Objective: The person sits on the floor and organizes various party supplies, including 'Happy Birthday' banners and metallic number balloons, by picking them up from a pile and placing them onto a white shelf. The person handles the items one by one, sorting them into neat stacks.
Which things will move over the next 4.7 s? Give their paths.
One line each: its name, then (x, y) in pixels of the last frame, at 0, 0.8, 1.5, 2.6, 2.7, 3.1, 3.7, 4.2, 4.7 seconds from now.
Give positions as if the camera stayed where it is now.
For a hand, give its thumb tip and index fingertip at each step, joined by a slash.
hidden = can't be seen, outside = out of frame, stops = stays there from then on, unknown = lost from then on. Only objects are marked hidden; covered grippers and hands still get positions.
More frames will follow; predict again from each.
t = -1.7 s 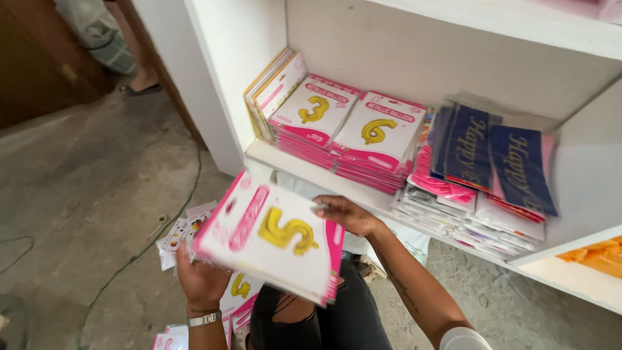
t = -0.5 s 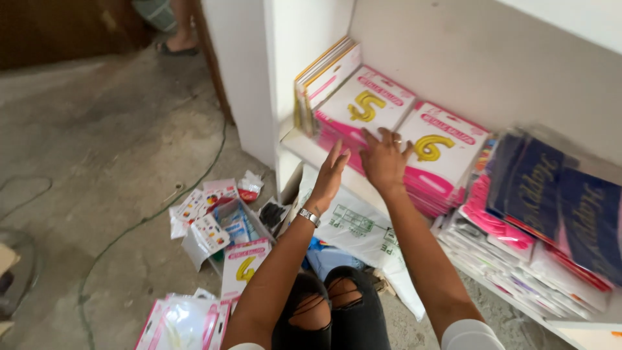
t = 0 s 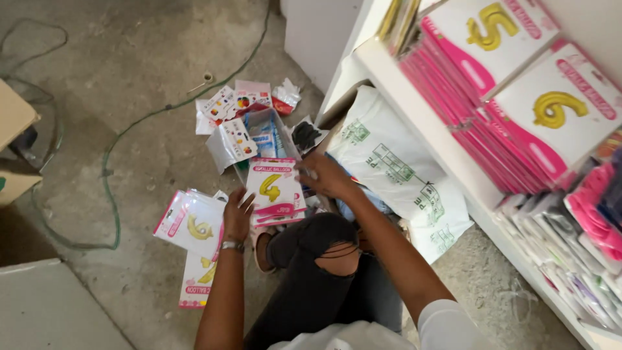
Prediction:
gold number 4 balloon packs: (271, 188) (272, 186) (279, 160) (513, 114) (502, 109) (539, 84) (536, 107) stops
gold number 2 balloon packs: hidden hidden hidden hidden hidden hidden (277, 190) (277, 190) (258, 184)
left hand: (236, 192)/(243, 186) (260, 204)/(248, 207) (263, 185)/(261, 179) (454, 107)/(455, 90) (458, 99)/(459, 85) (492, 88)/(488, 53) (368, 143)/(370, 128) (251, 211)/(247, 211) (255, 204)/(258, 204)
right hand: (299, 178)/(297, 167) (296, 202)/(297, 198) (317, 163)/(310, 169) (507, 176)/(501, 162) (495, 175)/(479, 168) (519, 157)/(505, 142) (446, 144)/(464, 116) (303, 195)/(296, 189) (286, 194)/(294, 196)

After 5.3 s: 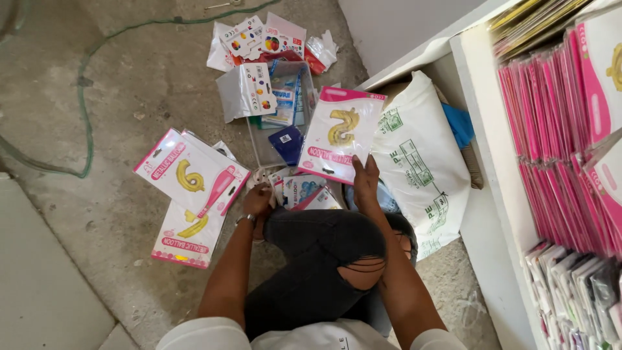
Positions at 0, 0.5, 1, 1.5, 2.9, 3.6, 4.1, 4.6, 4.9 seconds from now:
gold number 2 balloon packs: (340, 133) (322, 138) (322, 149) (334, 133) outside outside stops
gold number 6 balloon pack: (190, 175) (190, 175) (193, 170) (243, 141) hidden hidden hidden hidden hidden
gold number 7 balloon pack: hidden hidden hidden (210, 159) (210, 159) (210, 159) (210, 159) (213, 138) (183, 198)
left hand: (269, 189)/(265, 182) (252, 178)/(234, 175) (202, 193)/(189, 213) (239, 176)/(225, 165) outside (304, 161)/(289, 149) (191, 218)/(187, 216) (208, 173)/(207, 179) (167, 220)/(166, 217)
right hand: (353, 157)/(355, 147) (342, 161)/(343, 151) (343, 168)/(340, 159) (363, 154)/(358, 139) outside (508, 191)/(542, 171) (232, 205)/(236, 190) (241, 197)/(243, 185) (241, 195)/(244, 188)

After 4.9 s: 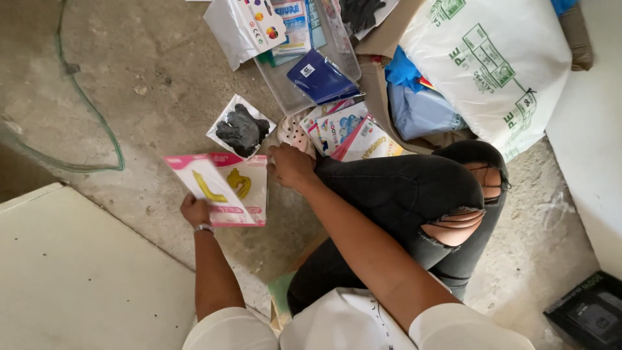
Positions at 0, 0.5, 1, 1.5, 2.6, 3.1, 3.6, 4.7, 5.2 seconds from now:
gold number 7 balloon pack: (207, 188) (242, 167) (244, 163) (214, 181) hidden hidden hidden hidden hidden
gold number 9 balloon pack: (240, 187) (240, 187) (240, 187) (252, 214) hidden hidden hidden hidden hidden
yellow Congratulations banner pack: hidden hidden hidden hidden (396, 171) (396, 171) (396, 171) (469, 148) hidden
pink Happy Birthday pack: hidden hidden hidden hidden hidden hidden (362, 135) (398, 164) (387, 141)
left hand: (203, 197)/(201, 195) (237, 185)/(209, 189) (248, 184)/(210, 193) (217, 200)/(201, 185) outside (427, 196)/(425, 151) (334, 110)/(332, 108) (409, 209)/(387, 166) unknown
right hand: (269, 167)/(271, 157) (268, 163)/(268, 151) (270, 162)/(270, 150) (250, 165)/(265, 128) outside outside (436, 89)/(438, 77) (534, 104)/(492, 99) outside

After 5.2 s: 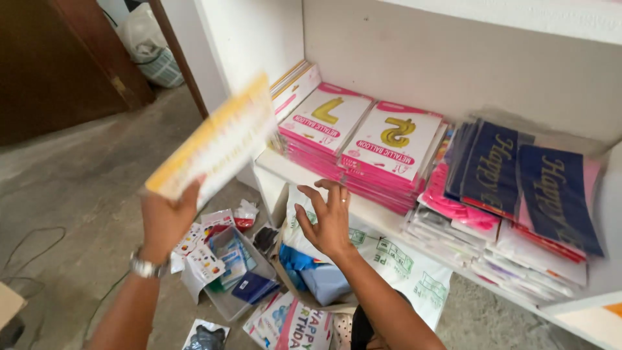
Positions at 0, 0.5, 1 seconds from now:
yellow Congratulations banner pack: (216, 146) (272, 94) (291, 88)
left hand: (204, 183)/(197, 180) (263, 121)/(255, 124) (272, 114)/(266, 121)

